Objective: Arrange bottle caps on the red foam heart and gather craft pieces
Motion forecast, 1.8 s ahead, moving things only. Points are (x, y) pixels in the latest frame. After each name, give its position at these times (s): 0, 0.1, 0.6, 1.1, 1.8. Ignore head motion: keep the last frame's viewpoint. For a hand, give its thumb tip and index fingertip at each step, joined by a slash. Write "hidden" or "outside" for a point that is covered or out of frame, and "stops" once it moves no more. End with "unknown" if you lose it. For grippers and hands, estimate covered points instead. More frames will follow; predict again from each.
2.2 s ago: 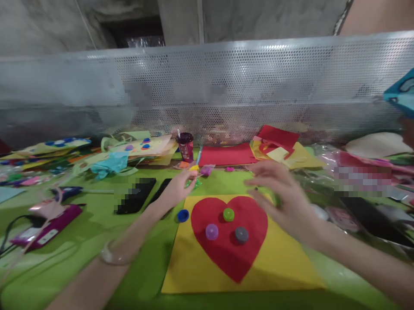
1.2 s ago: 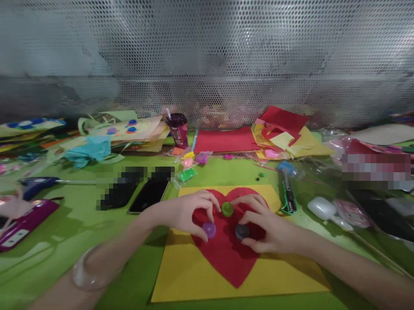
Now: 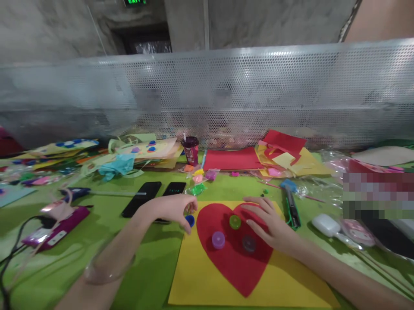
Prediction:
blue bottle cap: (190, 220) (189, 220) (197, 196) hidden hidden
left hand: (190, 228)/(194, 211) (188, 232)/(192, 215) (197, 200)/(198, 193) (177, 173)/(175, 167) (184, 178)/(183, 173)
right hand: (250, 218)/(241, 209) (252, 214)/(243, 207) (261, 206)/(254, 201) (264, 208)/(255, 203) (263, 209)/(254, 205)

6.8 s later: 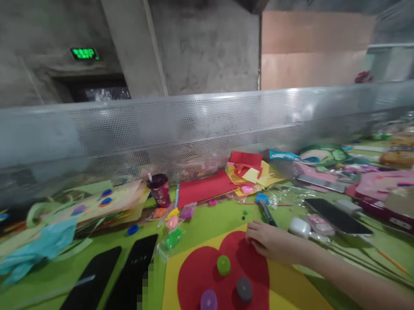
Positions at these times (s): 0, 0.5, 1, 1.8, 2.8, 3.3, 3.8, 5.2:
green utility knife: (268, 215) (268, 215) (268, 215) (268, 215) (268, 215) (268, 215) (275, 231) (282, 191)
clear bag of pink pieces: (246, 189) (246, 189) (246, 189) (246, 189) (246, 189) (248, 182) (230, 202) (230, 202)
right hand: (255, 241)/(252, 248) (258, 215)/(257, 210) (263, 189)/(264, 185) (224, 237)/(211, 227) (253, 184)/(255, 180) (245, 172)/(247, 168) (256, 215)/(255, 207) (256, 198)/(255, 205)

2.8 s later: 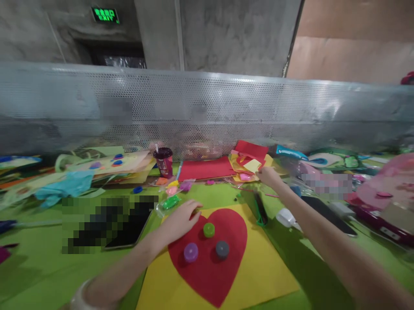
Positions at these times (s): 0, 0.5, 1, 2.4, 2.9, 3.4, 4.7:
green utility knife: (260, 208) (260, 208) (262, 215) (273, 176) (242, 230) (243, 216) (240, 223)
clear bag of pink pieces: (245, 177) (247, 169) (226, 180) stops
left hand: (199, 210)/(204, 209) (204, 218)/(210, 218) (201, 229)/(207, 221) (153, 158)/(159, 172) (191, 249)/(202, 250) (198, 232)/(205, 236) (194, 194)/(194, 209)
right hand: (253, 173)/(256, 170) (247, 160)/(250, 157) (248, 200)/(250, 194) (250, 180)/(248, 187) (222, 228)/(216, 222) (225, 217)/(222, 214) (228, 222)/(222, 212)

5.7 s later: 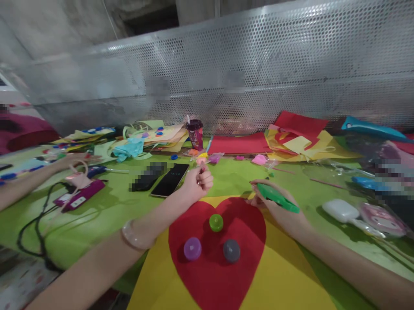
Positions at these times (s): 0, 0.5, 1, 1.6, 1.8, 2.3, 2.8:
green utility knife: (276, 197) (254, 201) stops
left hand: (205, 165)/(201, 171) (180, 157)/(208, 158) (184, 154)/(209, 154) (192, 154)/(215, 152) (192, 155)/(215, 154) (191, 157)/(204, 161) (194, 158)/(209, 159)
right hand: (259, 191)/(251, 184) (276, 177)/(267, 165) (195, 191)/(196, 177) (196, 197)/(188, 188) (197, 196)/(189, 192) (198, 198)/(191, 195) (193, 198)/(191, 195)

